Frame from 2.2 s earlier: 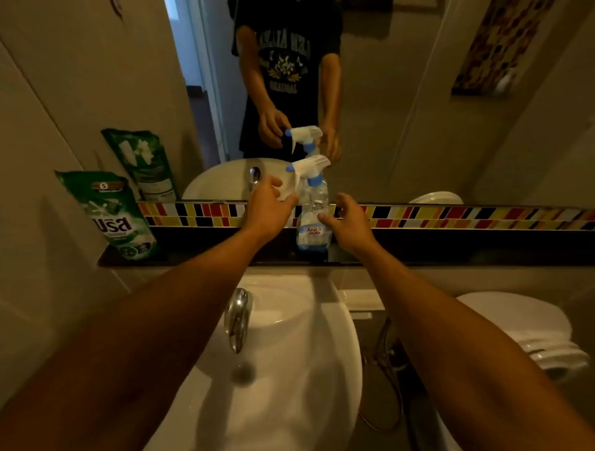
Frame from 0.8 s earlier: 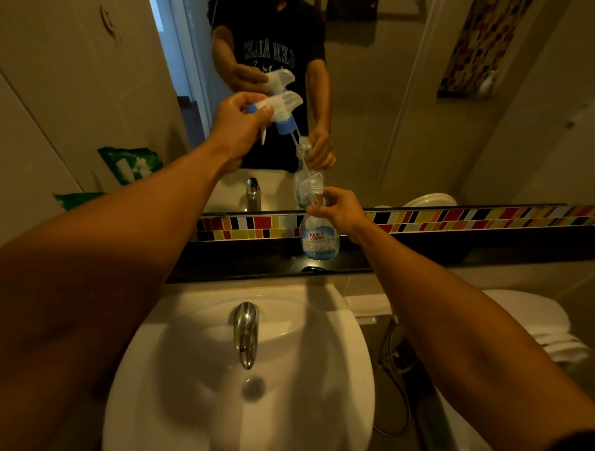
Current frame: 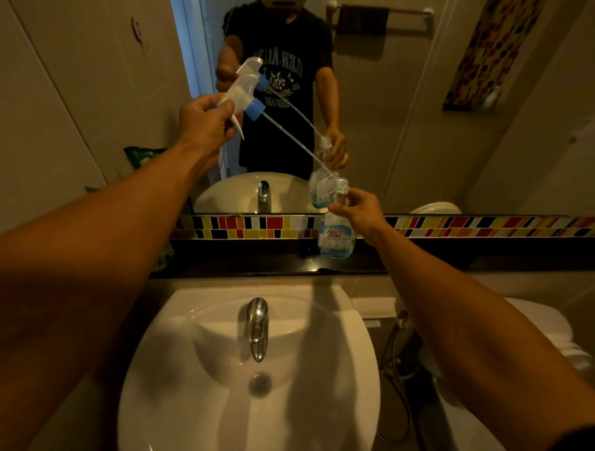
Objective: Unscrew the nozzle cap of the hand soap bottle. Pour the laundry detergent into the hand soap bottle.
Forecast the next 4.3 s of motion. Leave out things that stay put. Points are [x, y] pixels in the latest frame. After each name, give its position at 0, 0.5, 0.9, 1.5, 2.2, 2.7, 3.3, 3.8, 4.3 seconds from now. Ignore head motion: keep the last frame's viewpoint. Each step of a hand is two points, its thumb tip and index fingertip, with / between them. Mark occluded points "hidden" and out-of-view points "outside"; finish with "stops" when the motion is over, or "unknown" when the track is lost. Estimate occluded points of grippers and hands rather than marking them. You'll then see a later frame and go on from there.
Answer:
clear spray bottle with blue label: [337, 226] [330, 226] [308, 235] [272, 235] stops
white and blue spray nozzle cap: [244, 95] [217, 149] [212, 202] [223, 244] [225, 249] [219, 248] [219, 248] [219, 248] hidden
green laundry detergent pouch: [162, 253] [162, 253] [162, 253] [162, 253] [162, 253] [162, 253] [121, 225] [130, 220] [144, 203]
left hand: [233, 106]/[232, 99] [212, 158]/[215, 157] [209, 208]/[209, 206] [219, 250]/[218, 251] [217, 256]/[209, 250] [147, 255]/[142, 248] [109, 232]/[102, 217] [116, 229]/[122, 229] [132, 197]/[143, 199]
right hand: [330, 208]/[334, 196] [328, 210]/[332, 199] [305, 219]/[308, 207] [265, 220]/[268, 205] [273, 242]/[287, 225] [205, 246]/[210, 231] [166, 235]/[164, 221] [173, 226]/[169, 232] [197, 212]/[190, 211]

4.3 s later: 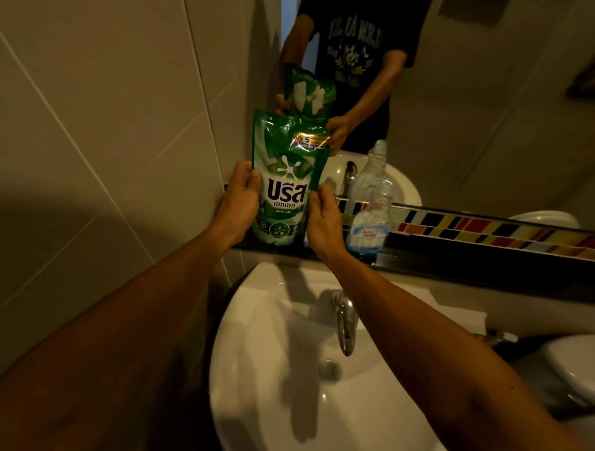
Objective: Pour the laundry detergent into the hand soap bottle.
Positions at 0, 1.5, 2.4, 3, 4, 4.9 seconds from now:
green laundry detergent pouch: [285, 181] [364, 213] [359, 206] [361, 205] [357, 201] [358, 198]
left hand: [255, 170]/[266, 173] [331, 183]/[334, 152] [331, 175]/[338, 148] [335, 173]/[341, 146] [330, 167]/[341, 141] [332, 159]/[343, 134]
right hand: [312, 193]/[304, 191] [351, 231]/[390, 196] [347, 219]/[380, 193] [349, 217]/[379, 190] [346, 215]/[376, 189] [346, 208]/[376, 183]

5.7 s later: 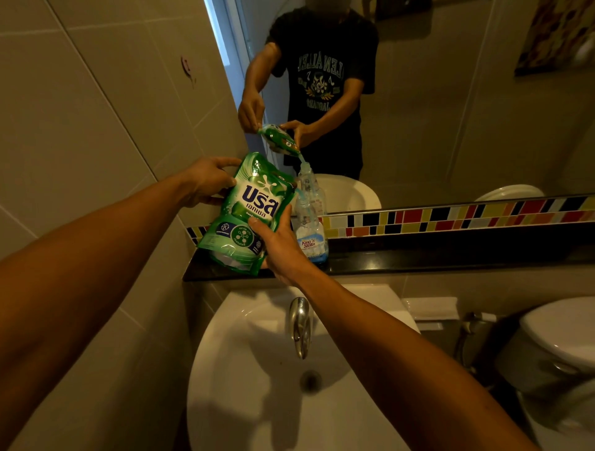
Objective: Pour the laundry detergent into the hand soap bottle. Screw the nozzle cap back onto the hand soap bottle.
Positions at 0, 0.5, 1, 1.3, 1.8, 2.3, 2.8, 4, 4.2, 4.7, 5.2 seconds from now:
green laundry detergent pouch: [253, 212] [252, 210] [251, 209] [250, 208] [250, 207] [254, 211] [269, 230] [213, 234] [201, 232] [197, 229] [196, 231]
left hand: [232, 185]/[243, 165] [231, 182]/[244, 162] [231, 181]/[245, 161] [229, 179]/[245, 160] [231, 177]/[245, 159] [232, 184]/[245, 164] [245, 216]/[246, 196] [184, 236]/[185, 231] [173, 239]/[173, 234] [173, 240]/[172, 234] [219, 254]/[214, 251]
right hand: [248, 223]/[278, 196] [247, 220]/[274, 195] [247, 219]/[271, 192] [245, 218]/[270, 192] [244, 218]/[272, 194] [250, 225]/[274, 196] [265, 249]/[301, 212] [239, 232]/[234, 231] [225, 227]/[220, 227] [217, 222]/[217, 223] [244, 246]/[244, 238]

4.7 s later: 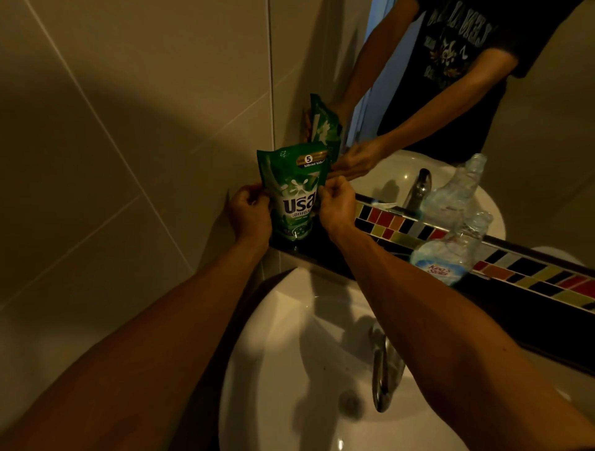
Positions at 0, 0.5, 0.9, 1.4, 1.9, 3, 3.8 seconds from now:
clear spray bottle with blue label: [448, 256] [448, 256] [448, 256] [440, 257] [441, 255] [472, 319] [468, 318]
white and blue spray nozzle cap: hidden hidden [373, 254] [371, 250] [366, 240] [431, 54] [485, 93]
left hand: [266, 195]/[267, 187] [318, 238]/[312, 230] [372, 257]/[357, 238] [376, 256]/[359, 238] [372, 254]/[358, 233] [438, 74]/[420, 25] [488, 120]/[472, 72]
right hand: [324, 191]/[322, 192] [353, 241]/[355, 228] [433, 275]/[438, 269] [451, 252]/[478, 231] [449, 249]/[462, 233] [472, 299]/[488, 273] [465, 303]/[481, 269]

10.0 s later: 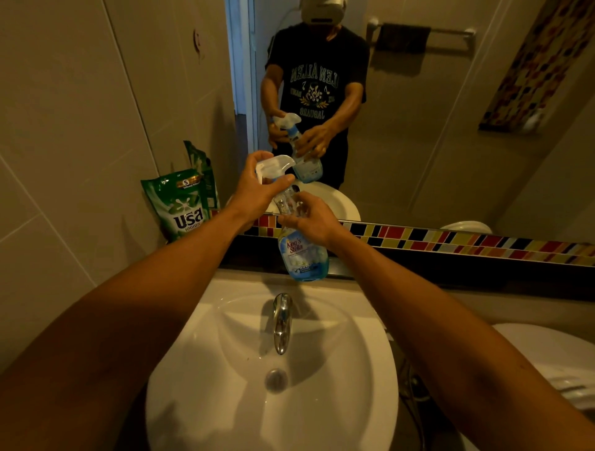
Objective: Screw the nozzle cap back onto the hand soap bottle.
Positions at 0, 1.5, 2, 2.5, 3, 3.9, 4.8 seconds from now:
clear spray bottle with blue label: [300, 241] [302, 240] [301, 240] [302, 245] [305, 248] [342, 239] [350, 235]
white and blue spray nozzle cap: [275, 167] [279, 169] [276, 169] [282, 171] [295, 184] [348, 196] [354, 193]
left hand: [290, 179]/[272, 159] [285, 183]/[274, 159] [290, 182]/[273, 160] [291, 185]/[281, 162] [300, 198]/[279, 159] [334, 242]/[330, 232] [343, 239]/[338, 231]
right hand: [277, 219]/[288, 203] [281, 217]/[289, 203] [279, 217]/[287, 202] [288, 226]/[287, 210] [296, 229]/[297, 216] [341, 229]/[343, 211] [349, 224]/[354, 207]

